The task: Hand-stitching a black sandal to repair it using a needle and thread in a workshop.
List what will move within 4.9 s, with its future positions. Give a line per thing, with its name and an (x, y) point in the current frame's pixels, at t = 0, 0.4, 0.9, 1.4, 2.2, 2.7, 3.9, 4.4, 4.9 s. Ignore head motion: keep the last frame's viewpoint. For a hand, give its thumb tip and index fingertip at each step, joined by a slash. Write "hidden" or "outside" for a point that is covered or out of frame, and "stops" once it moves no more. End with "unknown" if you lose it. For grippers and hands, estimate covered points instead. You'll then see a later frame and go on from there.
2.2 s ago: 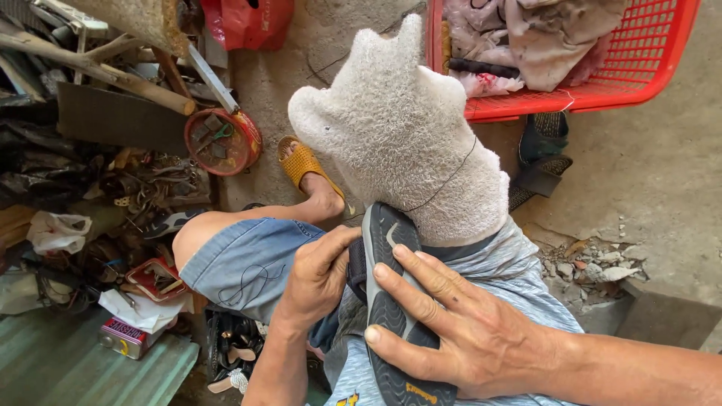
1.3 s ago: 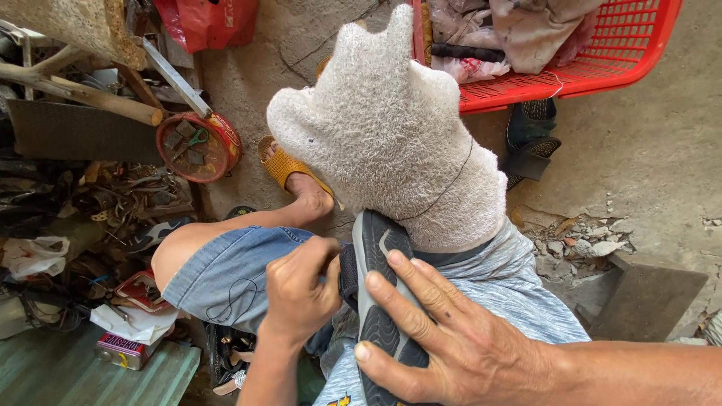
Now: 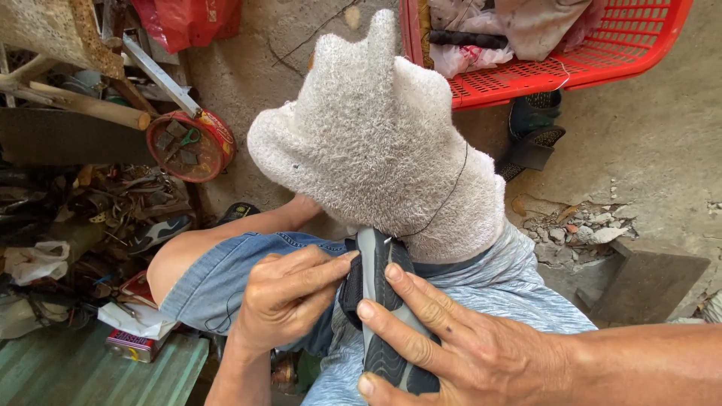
black sandal with grey sole: (386, 321) (362, 370) outside (331, 375) (322, 363) stops
wooden-handled stitching awl: (352, 255) hidden hidden hidden (252, 329) (252, 329) (252, 329) (252, 329) hidden
black thread: (449, 194) (449, 194) (449, 194) outside (338, 183) hidden (345, 191) (357, 205) (323, 251)
left hand: (338, 274)/(355, 260) (320, 314)/(334, 295) (287, 383)/(290, 369) (284, 320)/(294, 311) (139, 371)/(140, 359) (255, 331)/(259, 326) outside/(259, 351) (219, 344)/(216, 338) (234, 344)/(242, 335)
right hand: (392, 382)/(362, 384) outside (344, 284)/(353, 281) unknown

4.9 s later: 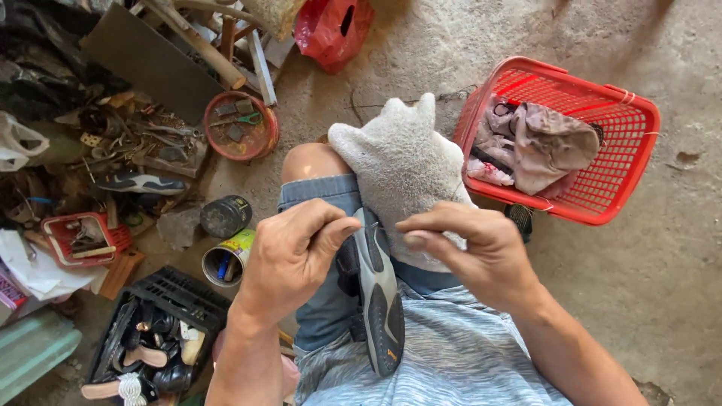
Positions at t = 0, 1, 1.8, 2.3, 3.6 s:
black sandal with grey sole: (377, 291) (380, 293) (391, 284) (390, 291) (396, 267)
black thread: (381, 227) (457, 214) (401, 231) (369, 241) (322, 235)
left hand: (353, 225)/(345, 231) (346, 251)/(353, 236) (373, 249)/(363, 239) (375, 256)/(326, 261) (318, 233)/(340, 240)
right hand: (409, 241)/(399, 229) (398, 240)/(392, 222) (419, 247)/(373, 207) (408, 255)/(366, 222) (427, 315)/(420, 260)

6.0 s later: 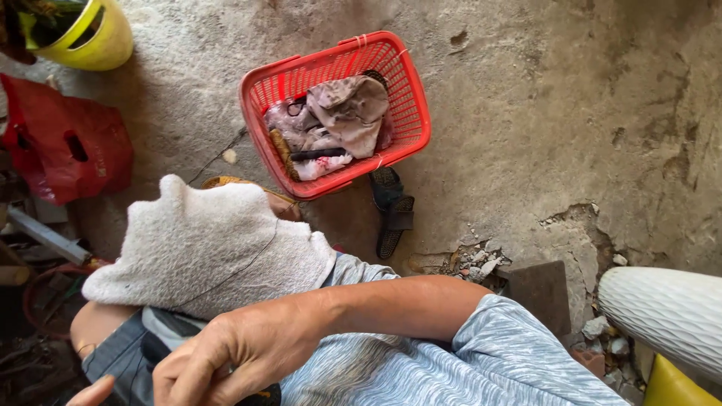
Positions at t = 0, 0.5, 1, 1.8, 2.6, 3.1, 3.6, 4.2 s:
right hand: (194, 405)/outside (132, 317)/(165, 277) (123, 310)/(149, 282) outside/(104, 403) outside outside (194, 395)/outside outside

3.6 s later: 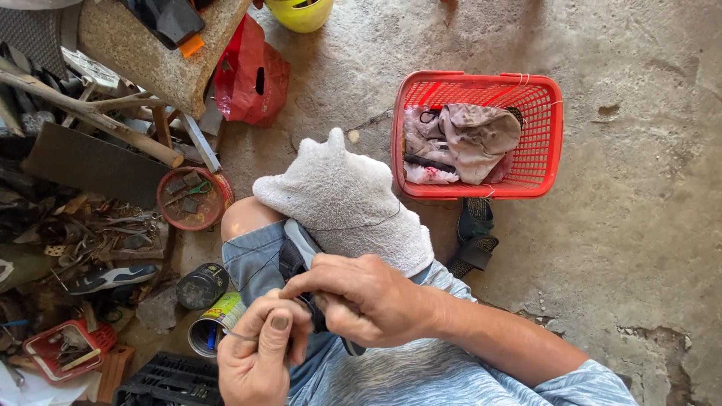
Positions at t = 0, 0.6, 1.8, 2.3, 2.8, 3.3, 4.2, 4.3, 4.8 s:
black sandal with grey sole: (307, 262) (307, 262) (307, 262) (307, 262) (307, 262) (309, 293) (403, 250) (415, 246) (415, 249)
wooden-handled stitching awl: hidden (261, 332) hidden (239, 312) (179, 380) outside (182, 362) (195, 357) (272, 291)
black thread: (241, 335) (248, 296) (264, 270) (213, 322) (163, 374) outside (277, 288) (280, 284) (305, 249)
left hand: (282, 313)/(307, 325) (309, 305)/(247, 263) (185, 330)/(188, 330) (257, 282)/(260, 282) outside/(90, 405) (142, 405)/(119, 394) (195, 365)/(183, 336) (207, 356)/(196, 328) (279, 298)/(261, 254)
right hand: (329, 294)/(288, 292) (318, 307)/(302, 295) (328, 236)/(328, 231) (340, 235)/(333, 229) (386, 252)/(396, 261) (363, 364)/(346, 267) (453, 219)/(441, 251) (468, 212)/(451, 234) (469, 209)/(437, 226)

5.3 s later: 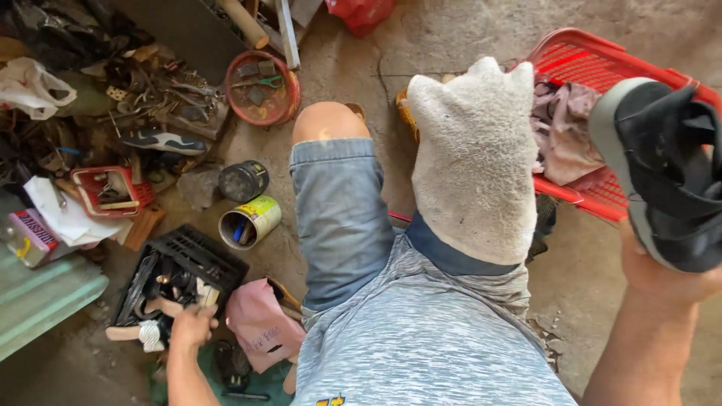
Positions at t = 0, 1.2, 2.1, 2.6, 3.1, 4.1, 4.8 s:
black sandal with grey sole: (666, 175) (491, 221) (499, 228) (498, 224) (499, 224) (423, 251) (427, 227)
wooden-handled stitching awl: hidden (265, 231) (400, 206) (404, 204) (409, 204) hidden hidden
black thread: hidden hidden (441, 171) (448, 179) (451, 177) (550, 216) (457, 203)
left hand: (210, 304)/(212, 309) (297, 229)/(290, 209) (390, 218)/(435, 190) (404, 208)/(444, 184) (408, 214)/(443, 184) (361, 205)/(387, 191) (376, 186)/(395, 184)
right hand: (717, 198)/(691, 169) (580, 201)/(530, 201) (583, 201)/(567, 214) (583, 198)/(570, 208) (584, 196)/(573, 202) (450, 279)/(438, 231) (451, 263)/(433, 231)

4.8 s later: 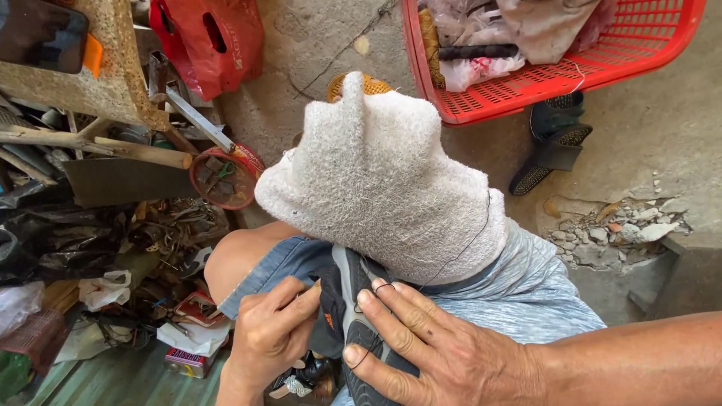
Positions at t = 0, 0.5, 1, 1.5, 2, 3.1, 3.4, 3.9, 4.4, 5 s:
black sandal with grey sole: (363, 329) (363, 327) (363, 340) (358, 345) (360, 343) (364, 318) (369, 315) (372, 318) (381, 319) (382, 319)
black thread: (378, 291) (383, 291) (360, 307) (357, 346) (349, 335) (381, 285) (391, 268) (414, 235) hidden hidden
left hand: (312, 296)/(326, 285) (319, 287)/(326, 278) (306, 300)/(320, 290) (321, 305)/(324, 312) (305, 316)/(315, 299) (300, 320)/(314, 313) (315, 306)/(320, 314) (318, 307)/(326, 311) (339, 296)/(331, 319) (348, 297)/(332, 320)
right hand: (393, 371)/(356, 357) (391, 375)/(355, 358) (385, 378)/(345, 364) (374, 386)/(329, 377) (376, 378)/(339, 367) (371, 310)/(372, 301) (382, 322)/(376, 317) (378, 293)/(348, 268) (400, 263)/(338, 275) (366, 280)/(348, 278)

